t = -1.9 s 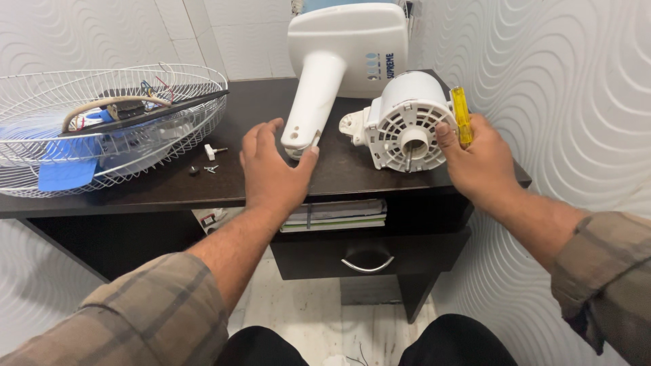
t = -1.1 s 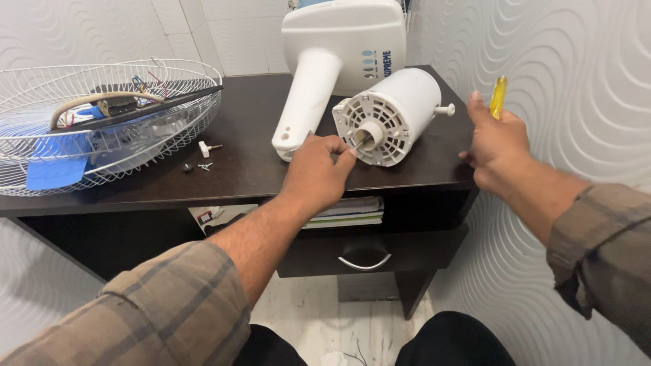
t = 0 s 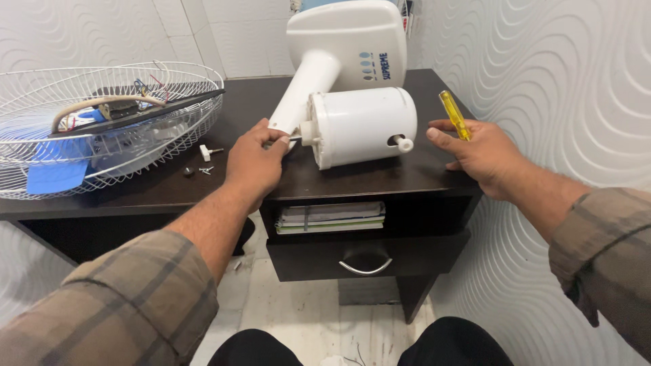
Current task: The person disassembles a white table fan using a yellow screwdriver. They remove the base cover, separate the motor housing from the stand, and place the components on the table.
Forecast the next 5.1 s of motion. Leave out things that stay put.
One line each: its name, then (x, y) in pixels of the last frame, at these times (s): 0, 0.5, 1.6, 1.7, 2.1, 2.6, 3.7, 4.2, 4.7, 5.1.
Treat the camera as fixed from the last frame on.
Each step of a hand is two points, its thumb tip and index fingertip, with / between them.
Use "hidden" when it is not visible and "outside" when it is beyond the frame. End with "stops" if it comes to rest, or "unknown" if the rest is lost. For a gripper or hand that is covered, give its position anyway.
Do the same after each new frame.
white fan motor housing: (361, 126) (363, 127) (361, 130) (359, 134) (352, 139) (352, 138) (352, 136) (334, 135) (339, 129) (334, 128)
white fan stand with base: (338, 55) (338, 55) (349, 57) (348, 57) (344, 61) (339, 60) (391, 65) (446, 64) (442, 56) (448, 59)
yellow screwdriver: (456, 117) (459, 116) (461, 115) (461, 115) (456, 110) (440, 52) (469, 60) (518, 96) (514, 99) (520, 101)
left hand: (287, 142)/(288, 140) (315, 144)/(297, 130) (335, 156)/(313, 157) (331, 159)/(310, 162) (315, 164)/(302, 162) (315, 163)/(306, 155) (303, 154)/(301, 141) (286, 139)/(285, 122) (348, 130)/(279, 92) (362, 161)/(328, 95)
right hand: (431, 134)/(432, 131) (434, 133)/(438, 137) (435, 134)/(440, 137) (436, 134)/(439, 137) (433, 127)/(437, 134) (417, 78)/(428, 66) (430, 71)/(447, 67) (468, 99)/(488, 100) (466, 106)/(481, 107) (470, 110)/(487, 105)

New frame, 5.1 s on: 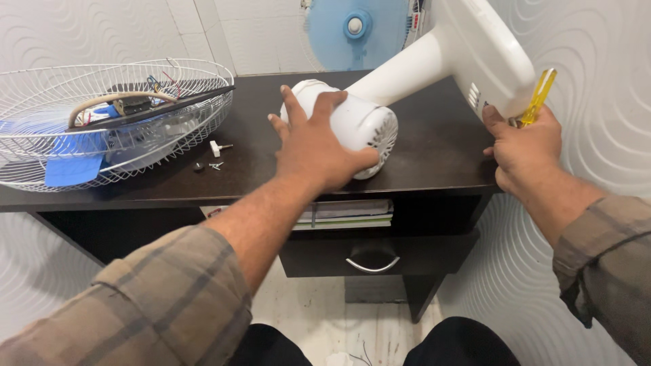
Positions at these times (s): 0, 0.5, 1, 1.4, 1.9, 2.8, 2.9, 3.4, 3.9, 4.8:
white fan motor housing: (344, 126) (304, 125) (299, 126) (291, 123) stops
white fan stand with base: (463, 55) (466, 58) (461, 64) (459, 68) (467, 69) (488, 84) (487, 87) (479, 83) (476, 82) (472, 81)
yellow screwdriver: (538, 98) (538, 98) (536, 101) (529, 97) (531, 77) (569, 47) (574, 43) (601, 21) (555, 75) hidden
left hand: (372, 160)/(338, 93) (336, 134)/(276, 103) (320, 120)/(245, 108) (307, 119)/(249, 104) (308, 121)/(249, 105) (305, 120)/(248, 101) (305, 120)/(249, 101) (302, 117)/(252, 99) (299, 118)/(256, 101) (298, 119)/(262, 102)
right hand: (484, 107)/(503, 103) (487, 104)/(505, 104) (487, 107)/(503, 105) (483, 112)/(497, 107) (484, 99)/(506, 101) outside/(545, 11) outside/(545, 10) outside/(549, 25) (493, 73)/(504, 65) (480, 89)/(495, 76)

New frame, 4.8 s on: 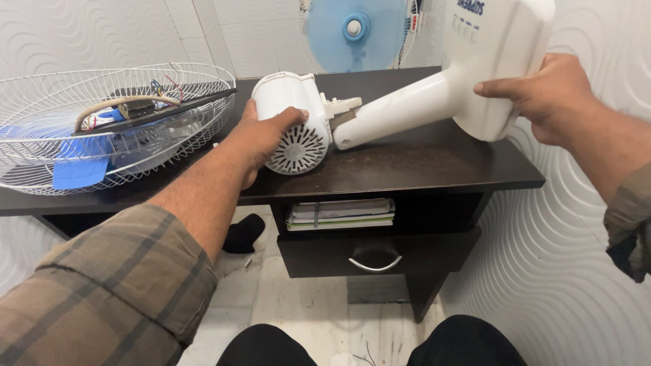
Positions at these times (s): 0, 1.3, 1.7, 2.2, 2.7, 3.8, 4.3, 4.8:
white fan motor housing: (292, 121) (295, 123) (305, 121) (292, 118) (292, 112) (288, 110) stops
white fan stand with base: (472, 77) (502, 82) (508, 83) (513, 78) (504, 80) (494, 80) (487, 80) (503, 71)
left hand: (302, 117)/(267, 102) (306, 121)/(270, 102) (312, 92)/(306, 111) (287, 101)/(286, 123) (292, 113)/(291, 128) (291, 123)/(281, 120) (289, 120)/(280, 125) (283, 113)/(286, 123)
right hand: (480, 84)/(494, 71) (535, 60)/(533, 55) (534, 60)/(532, 56) (543, 60)/(534, 49) (541, 61)/(522, 48) (530, 83)/(529, 76) (519, 92)/(512, 70) (512, 123)/(512, 81)

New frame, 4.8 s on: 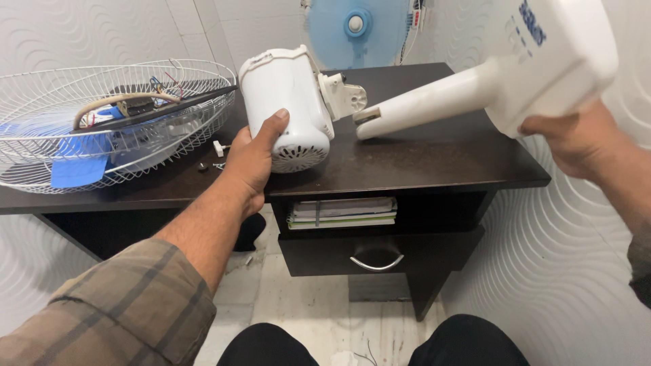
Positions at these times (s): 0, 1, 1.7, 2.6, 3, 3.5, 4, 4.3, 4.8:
white fan motor housing: (287, 109) (286, 110) (293, 118) (305, 116) (308, 114) (299, 113) stops
white fan stand with base: (514, 73) (461, 77) (466, 90) (453, 88) stops
yellow screwdriver: hidden (496, 122) (502, 130) (519, 99) (561, 7) (380, 107) (377, 129) (375, 110) (386, 127)
long metal bolt: hidden hidden hidden hidden hidden hidden (361, 158) (312, 159) (258, 159)
left hand: (283, 112)/(286, 121) (281, 109)/(287, 125) (286, 100)/(283, 124) (310, 102)/(263, 110) (335, 122)/(292, 87) (337, 127)/(335, 123) (357, 162)/(355, 149) (299, 134)/(293, 133) (257, 165)/(253, 169)
right hand: (518, 123)/(519, 80) (473, 145)/(490, 134) (489, 153)/(490, 136) (497, 135)/(492, 131) outside/(535, 58) (375, 92)/(362, 116) (371, 117)/(350, 140) (376, 116)/(368, 140) (389, 131)/(381, 141)

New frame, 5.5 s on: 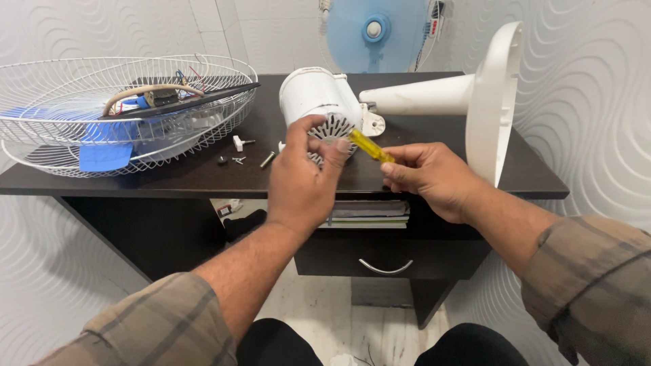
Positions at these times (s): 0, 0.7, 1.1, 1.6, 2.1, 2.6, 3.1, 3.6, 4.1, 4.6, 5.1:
yellow screwdriver: (373, 150) (238, 126) (245, 160) (264, 161) (272, 154) (272, 156) (272, 156) (263, 156) stops
long metal bolt: (267, 160) (267, 160) (267, 160) (267, 160) (267, 160) (257, 158) (249, 156) (253, 156) (244, 157) (237, 159) (237, 159)
left hand: (344, 146)/(322, 126) (214, 132)/(219, 143) (244, 158)/(234, 164) (262, 171)/(249, 163) (286, 168)/(272, 160) (268, 158)/(264, 159) (243, 159)/(241, 164) (258, 167)/(247, 165) (249, 163)/(236, 163) (254, 161)/(224, 144) (345, 188)/(342, 168)
right hand: (384, 167)/(373, 159) (389, 159)/(387, 176) (385, 173)/(391, 178) (385, 176)/(379, 161) (378, 218)/(364, 173) (392, 239)/(380, 169) (391, 250)/(377, 170) (389, 250)/(375, 170) (389, 250)/(375, 171) (388, 250)/(376, 170) (381, 214)/(397, 195)

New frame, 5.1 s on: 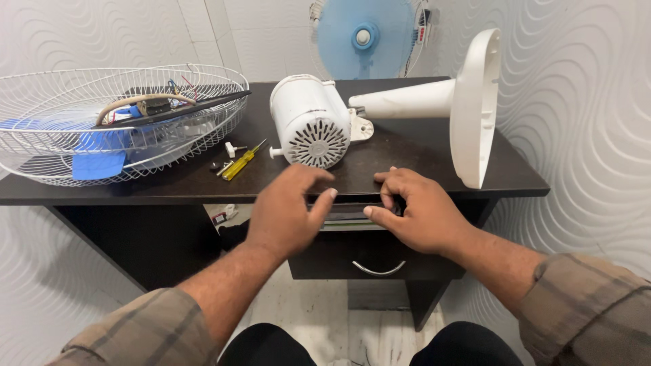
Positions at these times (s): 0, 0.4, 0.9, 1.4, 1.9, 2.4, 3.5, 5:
white fan motor housing: (310, 122) (310, 122) (310, 122) (310, 122) (312, 126) (312, 125) (310, 122) (295, 119)
white fan stand with base: (460, 104) (460, 104) (460, 104) (469, 105) (498, 96) (533, 111) (517, 100) (531, 76)
left hand: (333, 195)/(329, 176) (366, 191)/(372, 182) (316, 162)/(287, 128) (295, 163)/(276, 133) (277, 157)/(280, 142) (277, 154)/(283, 143) (329, 141)/(304, 95) (288, 92)/(282, 86)
right hand: (369, 220)/(385, 200) (381, 230)/(362, 193) (428, 184)/(458, 156) (460, 173)/(491, 142) (512, 164)/(537, 145) (529, 157)/(553, 139) (533, 154)/(544, 134) (540, 141)/(550, 115)

